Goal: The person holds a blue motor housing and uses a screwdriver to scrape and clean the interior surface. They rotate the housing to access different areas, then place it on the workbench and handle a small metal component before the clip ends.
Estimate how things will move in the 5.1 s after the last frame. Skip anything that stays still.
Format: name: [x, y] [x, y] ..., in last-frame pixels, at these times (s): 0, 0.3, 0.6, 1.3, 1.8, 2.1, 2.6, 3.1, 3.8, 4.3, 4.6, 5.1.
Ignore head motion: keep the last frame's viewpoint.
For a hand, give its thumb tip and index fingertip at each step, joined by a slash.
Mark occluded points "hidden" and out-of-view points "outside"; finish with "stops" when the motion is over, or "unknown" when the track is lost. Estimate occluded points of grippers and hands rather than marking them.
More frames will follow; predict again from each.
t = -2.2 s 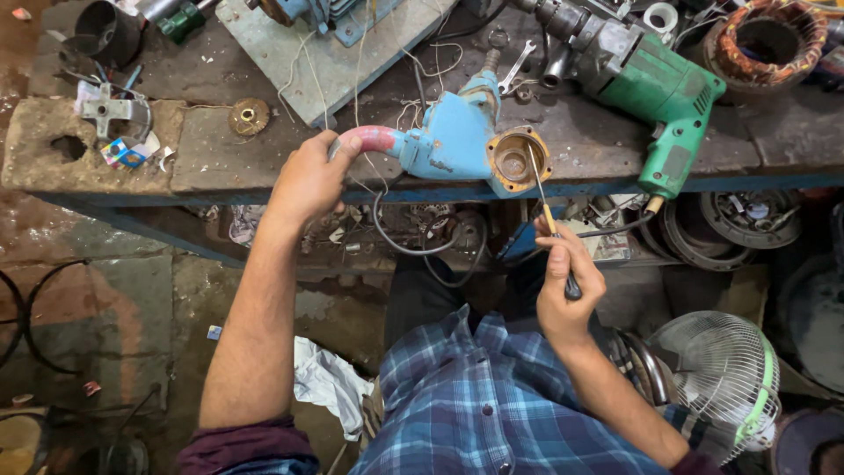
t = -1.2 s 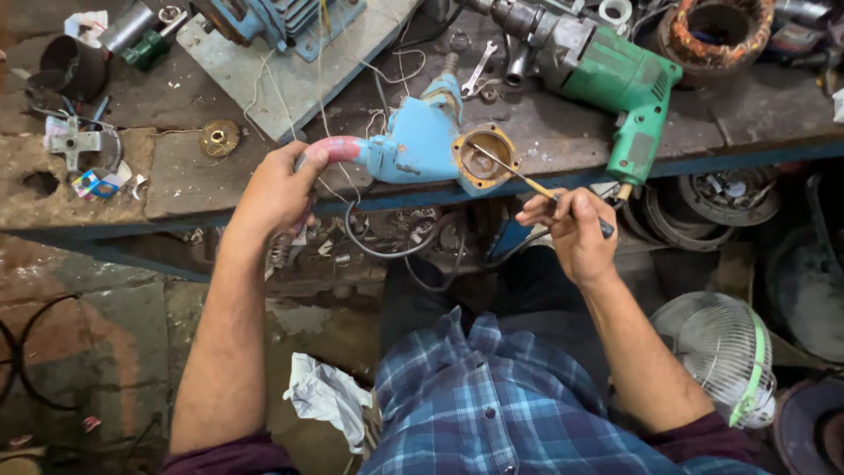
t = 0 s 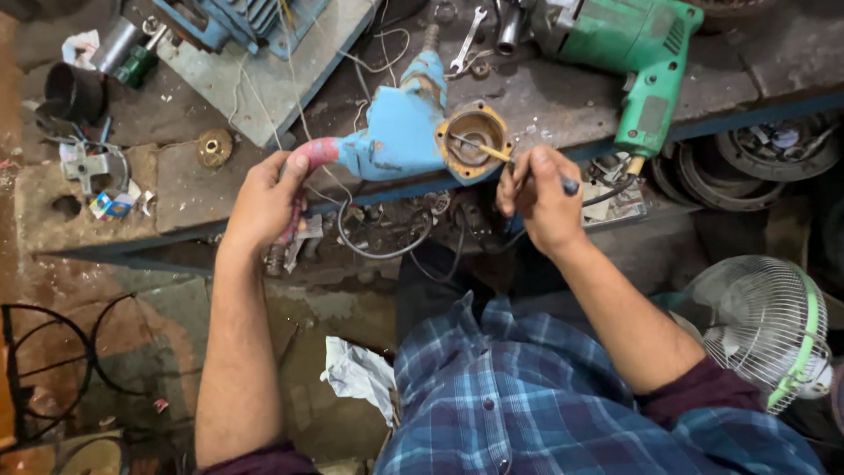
screwdriver with yellow neck and black handle: [506, 158] [550, 156] [524, 183] [525, 180] [535, 179] [559, 168] [544, 181] [545, 191] [554, 189] [556, 162] [542, 180] [537, 209]
left hand: [305, 156]/[318, 168] [302, 160]/[313, 171] [309, 161]/[312, 168] [309, 163]/[297, 175] [311, 155]/[300, 166] [313, 156]/[299, 165] [311, 154]/[301, 168] [308, 156]/[304, 174] [308, 152]/[302, 163] [308, 150]/[310, 164] [311, 149]/[310, 165] [317, 155]/[315, 169]
right hand: [544, 152]/[524, 180] [620, 121]/[594, 162] [567, 164]/[546, 196] [520, 204]/[541, 213] [536, 194]/[551, 207] [568, 176]/[570, 203] [564, 183]/[569, 208] [556, 206]/[565, 226] [559, 243]/[592, 224] [568, 185]/[579, 197] [573, 204]/[568, 205] [571, 252]/[580, 253]

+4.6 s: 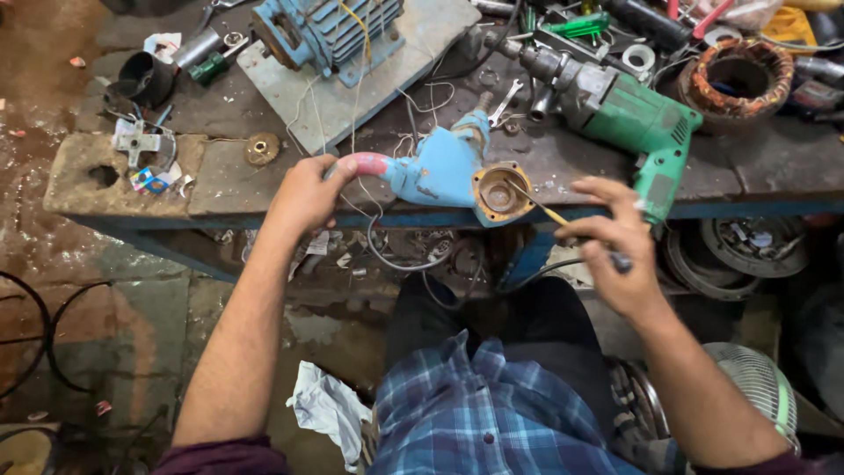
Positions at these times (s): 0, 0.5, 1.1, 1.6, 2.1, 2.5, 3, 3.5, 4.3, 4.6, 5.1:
blue pump housing with pink elbow pipe: [446, 169] [451, 174] [448, 178] [453, 178] [456, 175] [460, 170] [462, 180] [462, 192] [465, 196] [459, 171] [476, 160]
screwdriver with yellow neck and black handle: [561, 220] [555, 243] [567, 222] [568, 192] [581, 175] [544, 170] [608, 188] [553, 229] [507, 271] [525, 226] [560, 179]
left hand: [355, 159]/[347, 174] [360, 165]/[351, 178] [361, 170]/[342, 182] [364, 170]/[344, 169] [364, 164]/[344, 171] [366, 163]/[347, 167] [372, 173]/[355, 171] [373, 183]/[355, 182] [376, 187]/[358, 188] [368, 183]/[356, 192] [389, 184]/[394, 186]
right hand: [588, 244]/[579, 247] [584, 282]/[586, 289] [632, 231]/[623, 252] [636, 169]/[621, 211] [613, 129]/[617, 183] [587, 123]/[585, 178] [694, 138]/[679, 205] [572, 247]/[575, 274] [479, 311]/[511, 319] [513, 260]/[532, 274] [608, 189]/[605, 220]

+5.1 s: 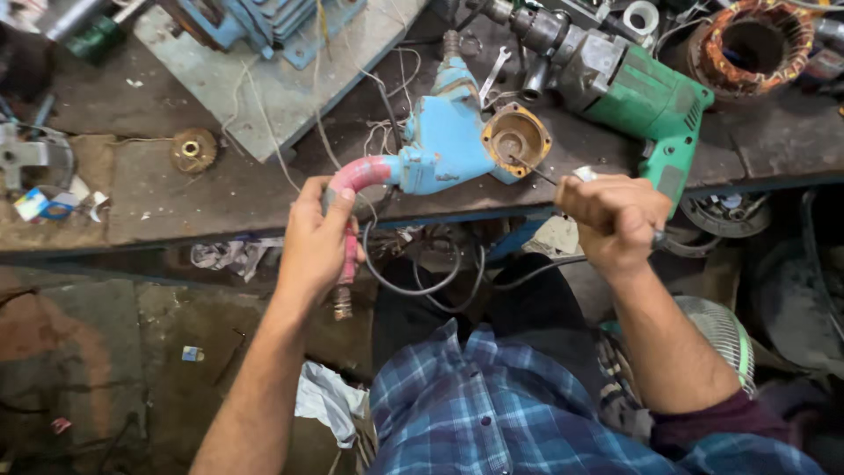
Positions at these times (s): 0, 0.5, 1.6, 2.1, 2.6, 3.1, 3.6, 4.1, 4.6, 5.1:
blue pump housing with pink elbow pipe: [450, 142] [445, 134] [447, 116] [446, 126] [450, 129] [455, 133] [459, 125] stops
screwdriver with yellow neck and black handle: [564, 189] [556, 170] [580, 150] [585, 154] [572, 186] [577, 188] [574, 187] [569, 185] [563, 178] [561, 185]
left hand: [349, 188]/[355, 187] [355, 190]/[355, 185] [589, 169]/[586, 135] [527, 91]/[479, 46] [469, 91]/[436, 45] [473, 92]/[442, 53] [478, 82]/[448, 55] [471, 83]/[439, 58] stops
right hand: [631, 215]/[612, 234] [600, 193]/[573, 188] [637, 192]/[624, 165] [593, 169]/[600, 151] [575, 204]/[583, 182] [582, 204]/[592, 193] [575, 194]/[595, 205] [573, 199]/[594, 207] [571, 189]/[590, 196] [559, 196]/[578, 202]

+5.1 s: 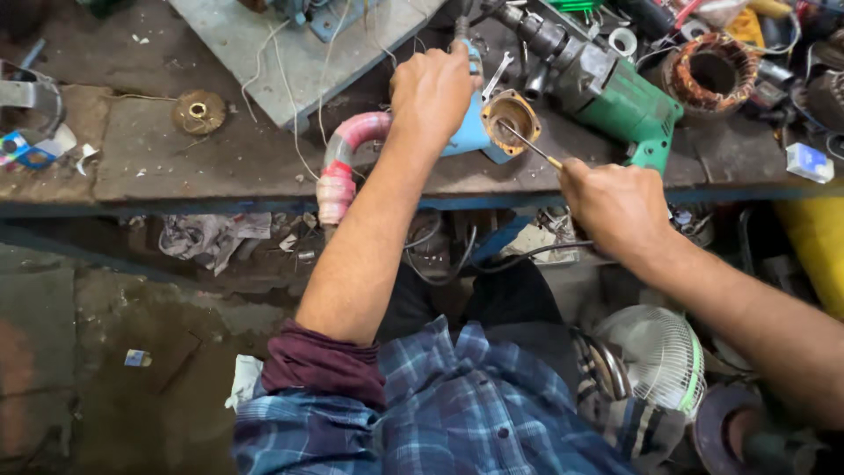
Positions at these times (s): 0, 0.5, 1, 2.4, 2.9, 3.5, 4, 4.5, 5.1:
blue pump housing with pink elbow pipe: [456, 116] [451, 116] [450, 113] [451, 117] [451, 115] [451, 116] [453, 107] [458, 100] [453, 99]
screwdriver with yellow neck and black handle: [558, 165] [558, 165] [557, 162] [542, 133] [564, 133] [579, 131] [585, 131] [565, 122] [557, 121]
left hand: [476, 75]/[447, 55] [475, 79]/[446, 59] [470, 72]/[442, 51] [473, 77]/[449, 41] [473, 76]/[445, 44] [475, 74]/[448, 47] [474, 69]/[449, 42] [481, 63]/[456, 31] [478, 65]/[453, 27]
right hand: [556, 174]/[572, 181] [566, 175]/[583, 182] [562, 174]/[579, 179] [574, 167]/[568, 180] [630, 151]/[618, 174] [669, 152]/[642, 177] [674, 153]/[646, 174] [642, 143]/[619, 168] [623, 146]/[605, 169]

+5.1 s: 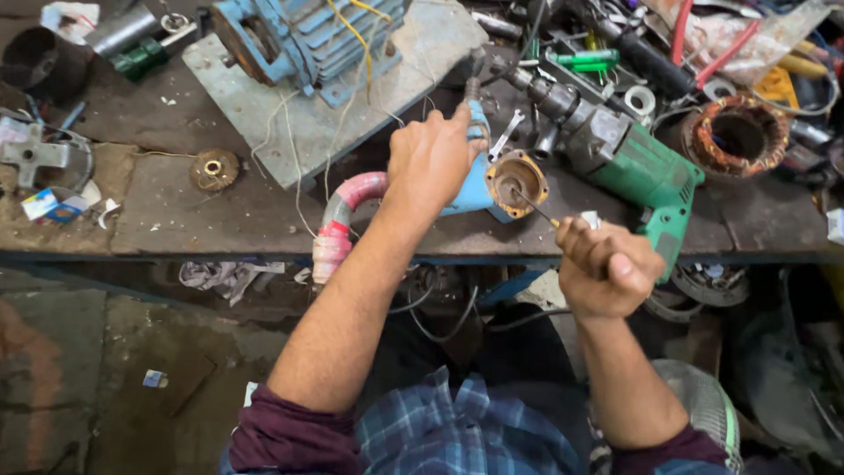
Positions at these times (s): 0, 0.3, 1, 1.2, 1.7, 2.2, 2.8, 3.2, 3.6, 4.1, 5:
screwdriver with yellow neck and black handle: [558, 224] [551, 225] [561, 231] [555, 220] [588, 235] [552, 230] [555, 223] [552, 219] [563, 232] [572, 240] [571, 219]
right hand: [625, 266]/[608, 277] [605, 263]/[594, 273] [626, 273]/[611, 283] [619, 274]/[610, 282] [656, 287]/[627, 283] [609, 276]/[601, 284] [617, 276]/[604, 281] [617, 271]/[602, 277] [642, 275]/[620, 283] [627, 267]/[601, 273] [660, 220]/[639, 245]

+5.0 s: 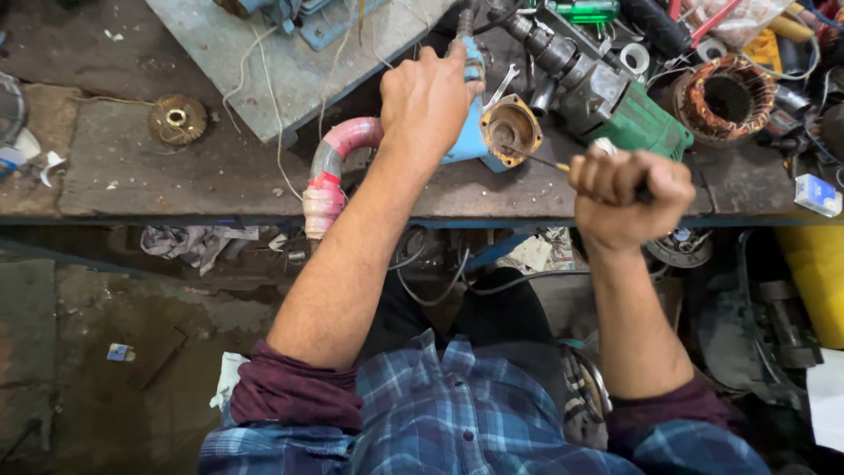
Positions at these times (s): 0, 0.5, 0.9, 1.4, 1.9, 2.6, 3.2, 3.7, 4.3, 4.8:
blue pump housing with pink elbow pipe: [454, 125] [454, 120] [456, 129] [453, 113] [456, 111] [455, 114] [456, 112] [452, 109] [452, 108] [460, 100]
screwdriver with yellow neck and black handle: [566, 168] [562, 123] [562, 145] [563, 172] [536, 183] [550, 172] [576, 151] [571, 136] [585, 149] [681, 283]
left hand: [481, 86]/[454, 48] [483, 84]/[457, 48] [466, 82]/[458, 46] [481, 76]/[455, 41] [484, 77]/[459, 39] [482, 78]/[458, 40] [486, 76]/[462, 43] [482, 75]/[461, 36] [482, 73]/[460, 33] [485, 57]/[448, 20]
right hand: [659, 168]/[632, 197] [650, 44]/[623, 116] [464, 96]/[480, 113] [614, 216]/[591, 226] [524, 229]/[540, 233] [588, 193]/[573, 211] [681, 152]/[633, 186] [673, 124]/[629, 157] [695, 149]/[646, 178] [797, 323]/[728, 329]

